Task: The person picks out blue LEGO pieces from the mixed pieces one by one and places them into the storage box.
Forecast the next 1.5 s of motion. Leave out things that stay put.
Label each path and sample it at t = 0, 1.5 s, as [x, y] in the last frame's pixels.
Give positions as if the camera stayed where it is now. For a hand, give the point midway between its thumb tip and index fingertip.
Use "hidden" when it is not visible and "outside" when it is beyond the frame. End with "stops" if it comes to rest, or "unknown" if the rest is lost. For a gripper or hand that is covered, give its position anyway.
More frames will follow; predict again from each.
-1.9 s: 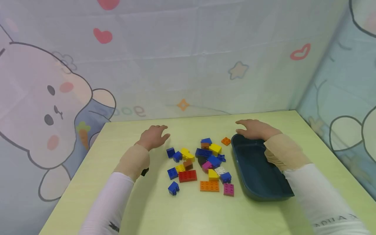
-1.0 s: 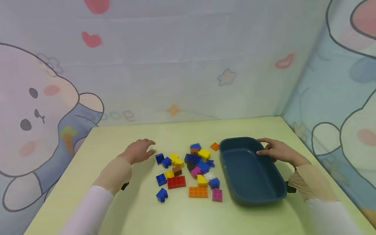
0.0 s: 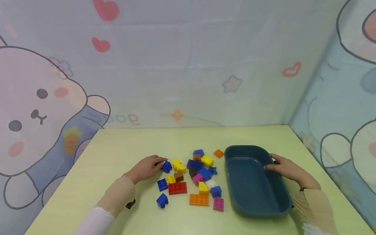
left hand: [172, 160] [161, 159]

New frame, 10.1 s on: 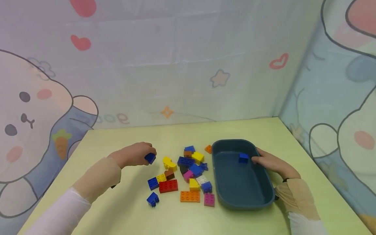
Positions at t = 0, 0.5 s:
small blue LEGO brick: [150, 158] [181, 148]
left hand: [161, 158] [188, 149]

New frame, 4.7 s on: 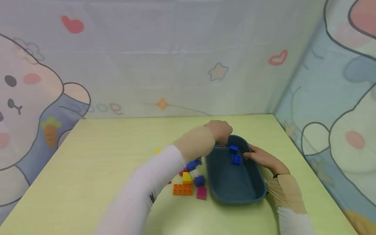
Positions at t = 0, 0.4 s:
left hand: [226, 142] [205, 137]

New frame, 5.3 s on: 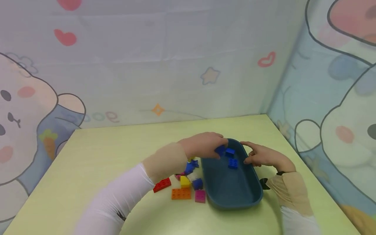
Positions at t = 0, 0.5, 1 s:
small blue LEGO brick: [220, 151] [233, 149] [232, 154]
left hand: [225, 151] [237, 149] [232, 151]

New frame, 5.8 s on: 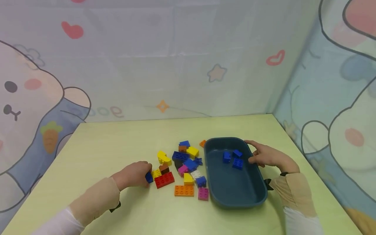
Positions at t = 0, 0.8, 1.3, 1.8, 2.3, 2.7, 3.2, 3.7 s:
small blue LEGO brick: [149, 178] [149, 176] [152, 166] [177, 153] [213, 149] [232, 155] [241, 173] hidden
left hand: [158, 176] [158, 175] [161, 165] [184, 152] [218, 148] [234, 154] [241, 169] [241, 179]

